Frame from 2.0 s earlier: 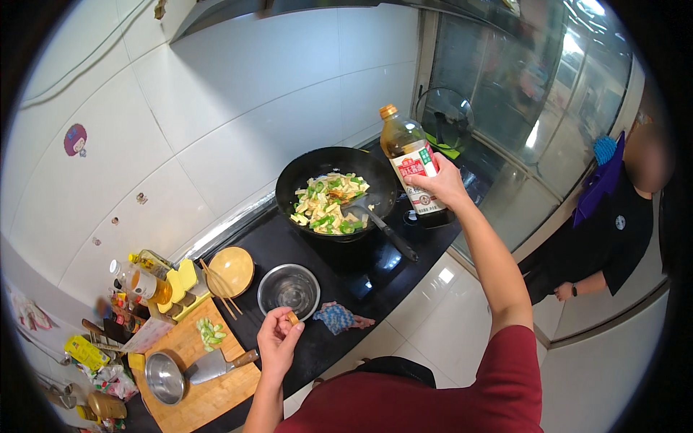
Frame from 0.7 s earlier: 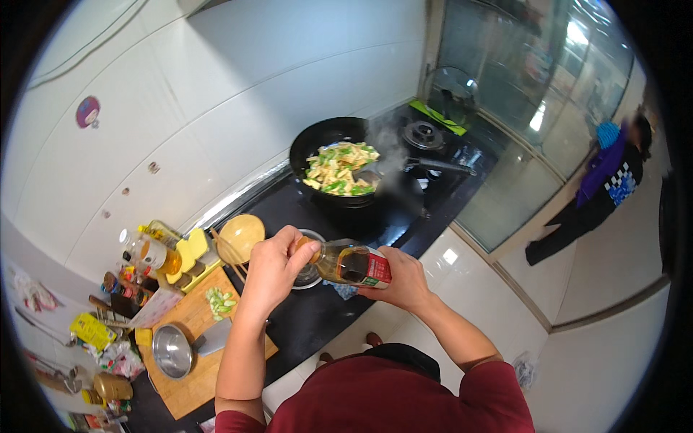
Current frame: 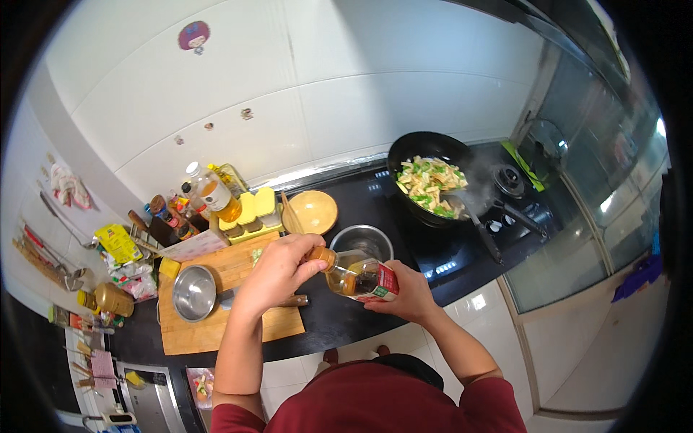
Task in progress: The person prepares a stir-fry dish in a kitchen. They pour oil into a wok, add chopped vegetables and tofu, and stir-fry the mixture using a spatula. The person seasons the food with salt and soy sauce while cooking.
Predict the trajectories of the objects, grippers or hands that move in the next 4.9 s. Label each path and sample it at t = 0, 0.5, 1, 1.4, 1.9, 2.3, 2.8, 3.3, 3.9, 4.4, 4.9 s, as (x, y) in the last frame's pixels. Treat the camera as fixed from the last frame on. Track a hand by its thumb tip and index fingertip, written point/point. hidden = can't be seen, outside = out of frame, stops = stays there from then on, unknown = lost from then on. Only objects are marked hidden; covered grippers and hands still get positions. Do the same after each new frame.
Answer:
soy sauce bottle with red and white label: (358, 276) (334, 276) (308, 304) (255, 294) (184, 249) (172, 206) (195, 216) (195, 210) stops
small orange bottle cap: (318, 255) (288, 257) (254, 280) (209, 271) (149, 220) (150, 179) hidden hidden hidden hidden hidden
left hand: (324, 262)/(322, 245) (301, 258)/(286, 256) (261, 295)/(257, 267) (233, 275)/(212, 264) (165, 219)/(153, 218) (159, 175)/(148, 182) (190, 197)/(181, 198) (243, 258)/(234, 245) (391, 309)/(396, 297) (382, 308)/(385, 299) (381, 305)/(383, 294)
right hand: (369, 305)/(382, 270) (345, 304)/(356, 269) (332, 327)/(315, 295) (279, 321)/(267, 286) (257, 290)/(247, 246) (343, 308)/(344, 276) (355, 326)/(366, 305) (388, 308)/(385, 297) (440, 314)/(445, 295) (495, 242)/(509, 207) (514, 225)/(504, 216)

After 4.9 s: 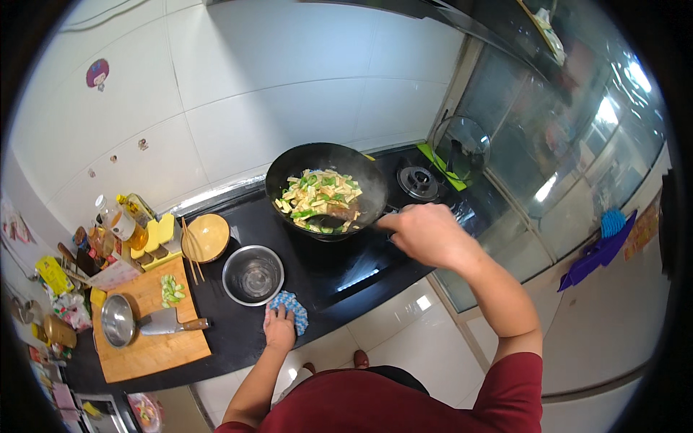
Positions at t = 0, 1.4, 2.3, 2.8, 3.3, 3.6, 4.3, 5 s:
metal spatula with black handle: (363, 225) (370, 198) (387, 197) (395, 166) (333, 180) (374, 197) (386, 173) (348, 187)
right hand: (399, 235)/(388, 225) (420, 203)/(403, 193) (427, 190)/(417, 191) (420, 169)/(419, 166) (369, 187)/(358, 177) (423, 201)/(405, 191) (423, 180)/(421, 173) (387, 195)/(373, 183)

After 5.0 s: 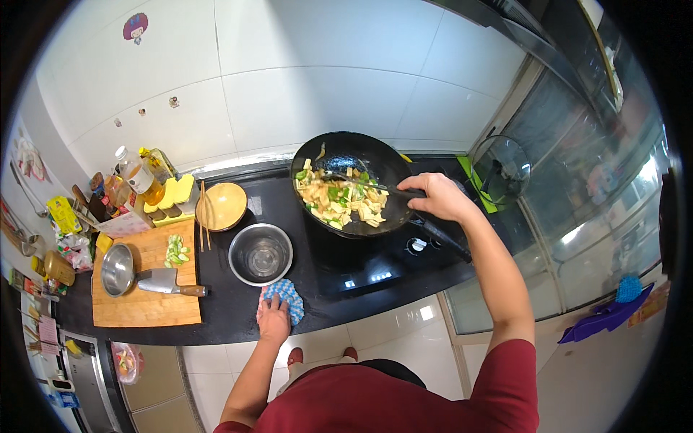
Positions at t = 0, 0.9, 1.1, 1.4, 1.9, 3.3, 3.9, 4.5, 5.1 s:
metal spatula with black handle: (374, 185) (395, 178) (358, 186) (391, 190) (355, 180) (393, 184) (406, 217) (427, 202) (428, 184)
right hand: (413, 203)/(400, 187) (436, 202)/(423, 180) (400, 204)/(384, 193) (435, 213)/(423, 192) (379, 204)/(373, 188) (420, 190)/(414, 190) (456, 232)/(445, 217) (474, 215)/(458, 198) (459, 196)/(455, 190)

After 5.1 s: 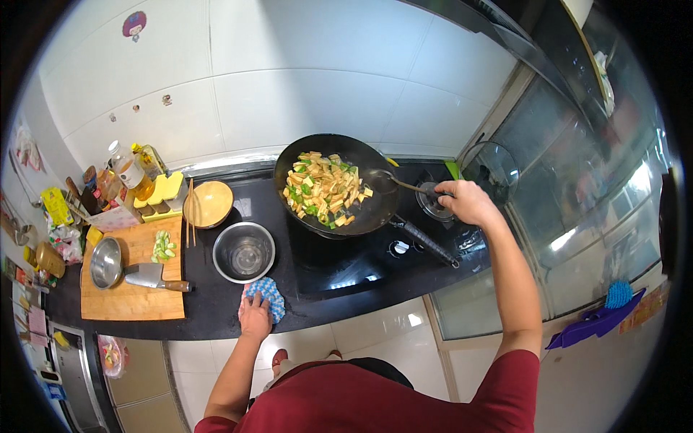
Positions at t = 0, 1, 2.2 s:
metal spatula with black handle: (409, 186) (355, 184) (347, 171)
right hand: (440, 199)/(436, 193) (390, 195)/(383, 193) (384, 193)/(375, 178)

